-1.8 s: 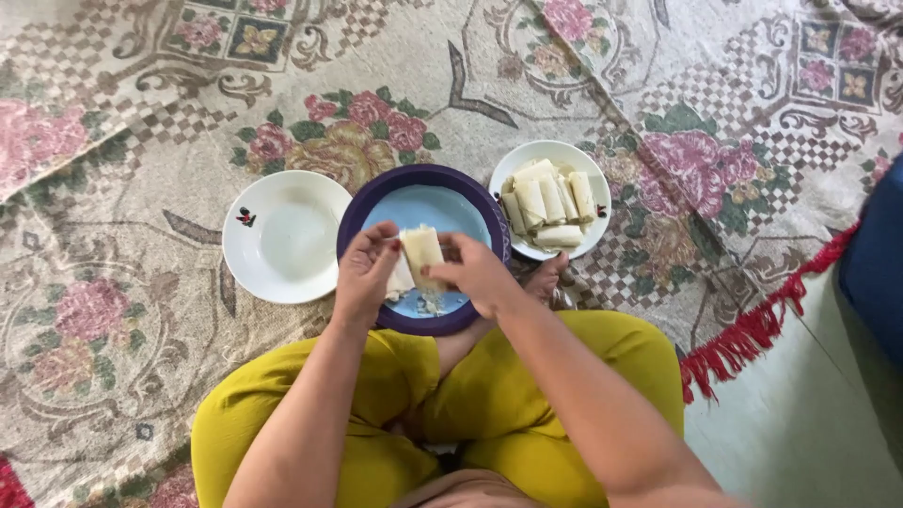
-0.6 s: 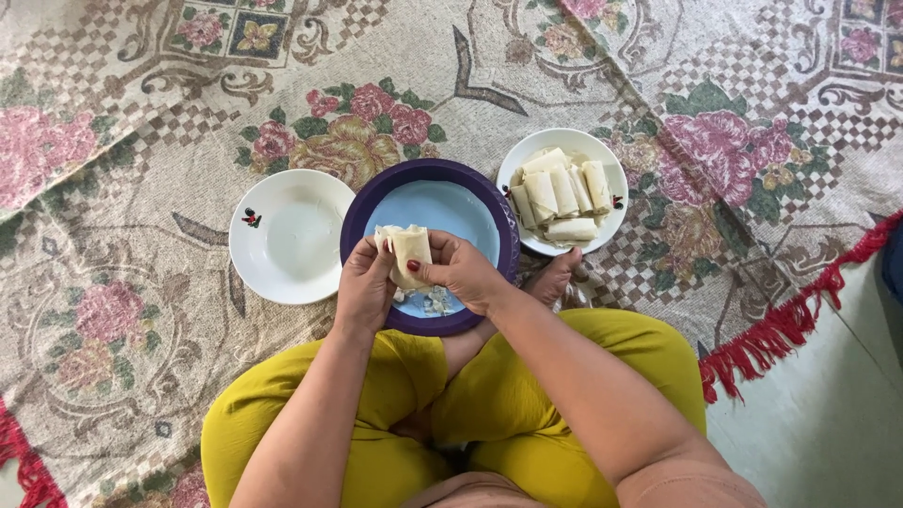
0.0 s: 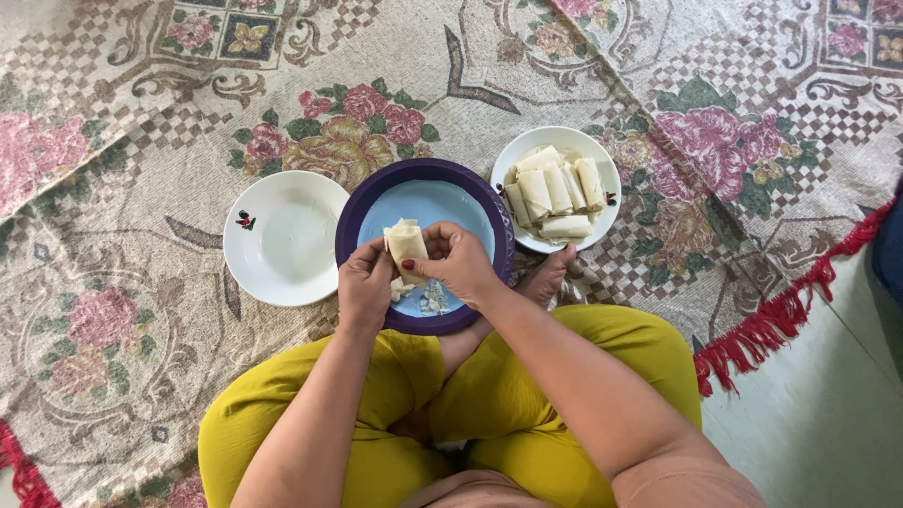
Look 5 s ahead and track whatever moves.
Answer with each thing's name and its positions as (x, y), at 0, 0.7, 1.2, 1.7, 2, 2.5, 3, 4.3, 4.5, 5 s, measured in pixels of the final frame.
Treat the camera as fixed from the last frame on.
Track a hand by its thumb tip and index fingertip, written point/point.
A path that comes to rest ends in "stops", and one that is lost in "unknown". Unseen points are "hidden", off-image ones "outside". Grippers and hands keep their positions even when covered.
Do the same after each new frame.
pale spring roll: (406, 250) (402, 250) (404, 249) (445, 247) (558, 168) (579, 181) stops
left hand: (388, 243)/(397, 237) (403, 249)/(400, 244) (407, 248)/(402, 248) (412, 257)/(417, 264) (423, 257)/(425, 258) (397, 250)/(401, 247) (392, 246)/(397, 248) (361, 256)/(353, 253) (372, 270)/(358, 276) (378, 265)/(373, 282)
right hand: (400, 261)/(411, 243) (405, 265)/(412, 227) (409, 263)/(409, 238) (452, 258)/(449, 236) (557, 183)/(565, 156) (589, 188)/(597, 171) (576, 200)/(582, 195) (445, 292)/(430, 265) (417, 288)/(409, 277) (401, 283)/(393, 272)

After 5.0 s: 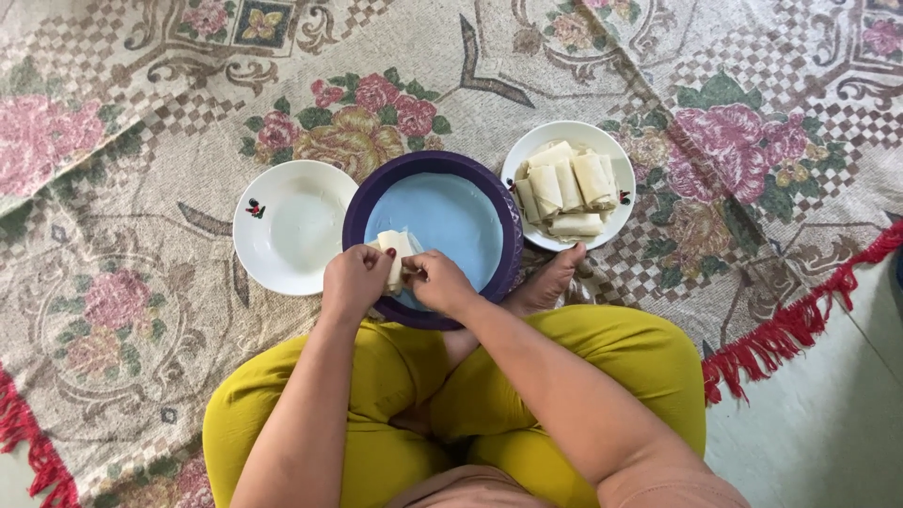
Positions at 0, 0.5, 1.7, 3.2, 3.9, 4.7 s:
left hand: (388, 256)/(382, 273) (385, 241)/(389, 238) (403, 244)/(418, 240) (398, 250)/(389, 235) (382, 238)/(387, 228) (380, 261)/(391, 224)
right hand: (411, 275)/(403, 263) (402, 261)/(409, 249) (410, 246)/(400, 218) (422, 224)/(419, 239) (422, 224)/(419, 237) (402, 253)/(397, 248)

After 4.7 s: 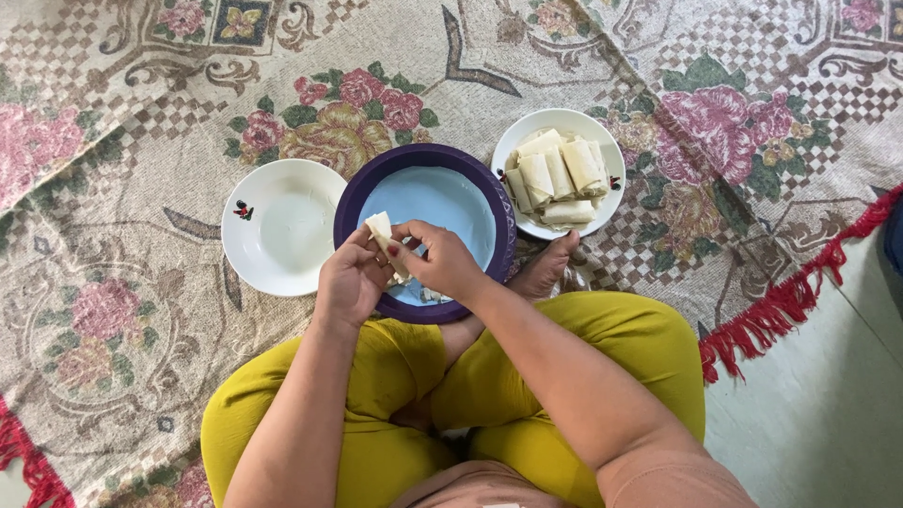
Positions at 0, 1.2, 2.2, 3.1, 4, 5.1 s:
pale spring roll: (385, 240) (384, 236) (386, 240) (565, 169) (556, 166) (557, 170)
left hand: (372, 257)/(381, 220) (388, 240)/(383, 228) (389, 236)/(377, 228) (379, 231)/(388, 227) (369, 228)/(381, 227) (393, 253)/(370, 228)
right hand: (393, 246)/(388, 242) (392, 252)/(391, 227) (399, 255)/(395, 240) (567, 176)/(573, 170) (556, 183)/(550, 175) (447, 288)/(428, 273)

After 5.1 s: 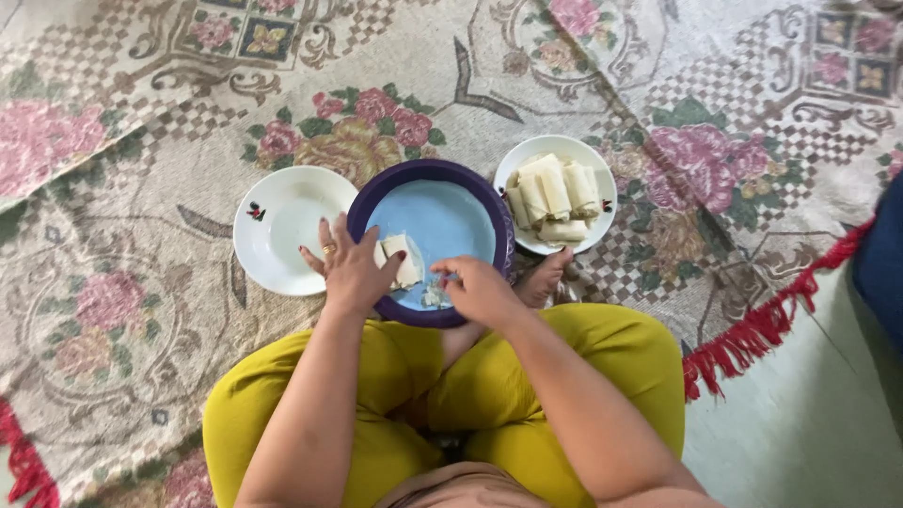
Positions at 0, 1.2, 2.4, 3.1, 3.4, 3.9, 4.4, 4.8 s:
pale spring roll: (401, 260) (396, 226) (425, 236) (429, 236) (426, 240) (420, 232) (427, 222) (428, 229)
left hand: (398, 258)/(377, 233) (398, 231)/(377, 211) (414, 247)/(406, 235) (420, 245)/(417, 238) (421, 249)/(420, 238) (422, 241)/(419, 232) (426, 235)/(419, 229) (424, 235)/(412, 232)
right hand: (449, 292)/(431, 277) (427, 223)/(436, 212) (431, 232)/(437, 229) (439, 242)/(439, 234) (437, 242)/(437, 236) (435, 241)/(434, 234) (437, 231)/(438, 225) (439, 232)/(434, 225)

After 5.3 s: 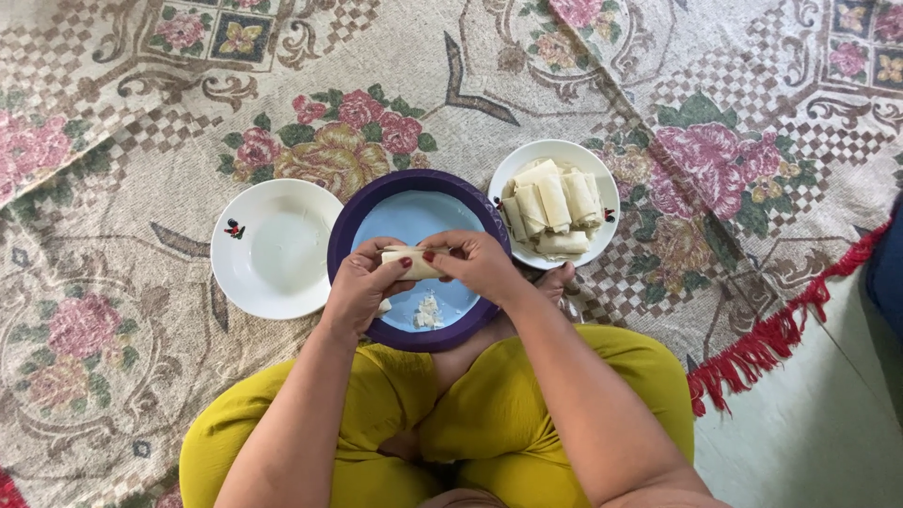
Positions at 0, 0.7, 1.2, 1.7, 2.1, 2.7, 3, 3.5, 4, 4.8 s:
pale spring roll: (412, 262) (444, 257) (581, 190) (573, 196) stops
pale spring roll: (384, 306) (384, 306) (384, 306) (384, 306) (384, 306) (369, 299) (372, 309) (377, 308) (387, 264) (391, 246)
left hand: (410, 260)/(406, 253) (403, 248)/(416, 247) (351, 231)/(356, 232) (357, 244)/(352, 245) (359, 260)/(354, 249) (374, 291)/(355, 257) (376, 300)/(351, 279) (384, 306)/(366, 288) (397, 269)/(376, 257) (412, 259)/(407, 234)
right hand: (428, 255)/(423, 247) (462, 278)/(456, 263) (576, 204)/(585, 202) (577, 205)/(581, 208) (575, 212)/(577, 211) (494, 207)/(504, 178) (438, 274)/(425, 251) (426, 287)/(421, 272) (413, 273)/(410, 254) (425, 252)/(420, 237)

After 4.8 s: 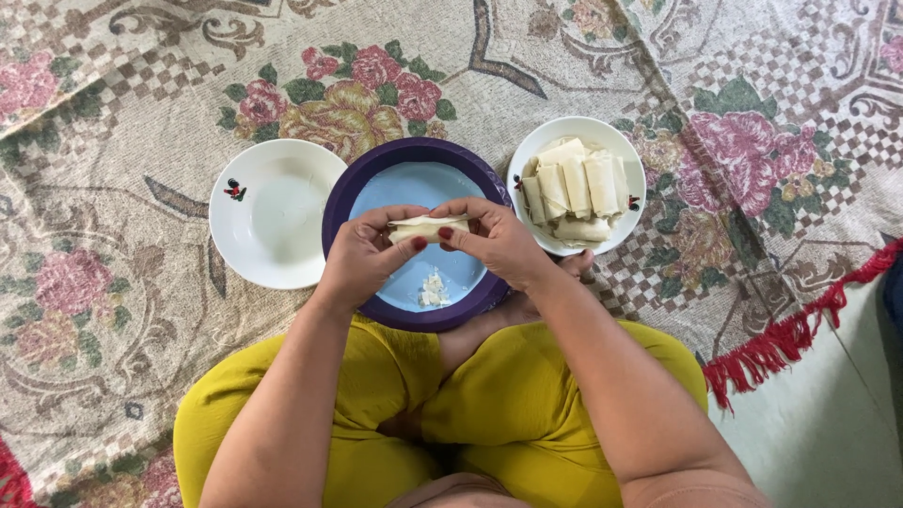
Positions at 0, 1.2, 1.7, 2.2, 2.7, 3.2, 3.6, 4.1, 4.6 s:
left hand: (429, 238)/(424, 210) (423, 239)/(422, 215) (415, 226)/(420, 218) (432, 236)/(427, 221) (430, 230)/(422, 220) (423, 228)/(417, 225) (413, 216)/(409, 215) stops
right hand: (443, 232)/(438, 214) (455, 218)/(452, 214) (453, 219)/(450, 216) (448, 223)/(447, 218) (444, 233)/(443, 213) (447, 243)/(446, 219) (443, 237)/(445, 208) (455, 236)/(443, 222) (453, 239)/(441, 222)

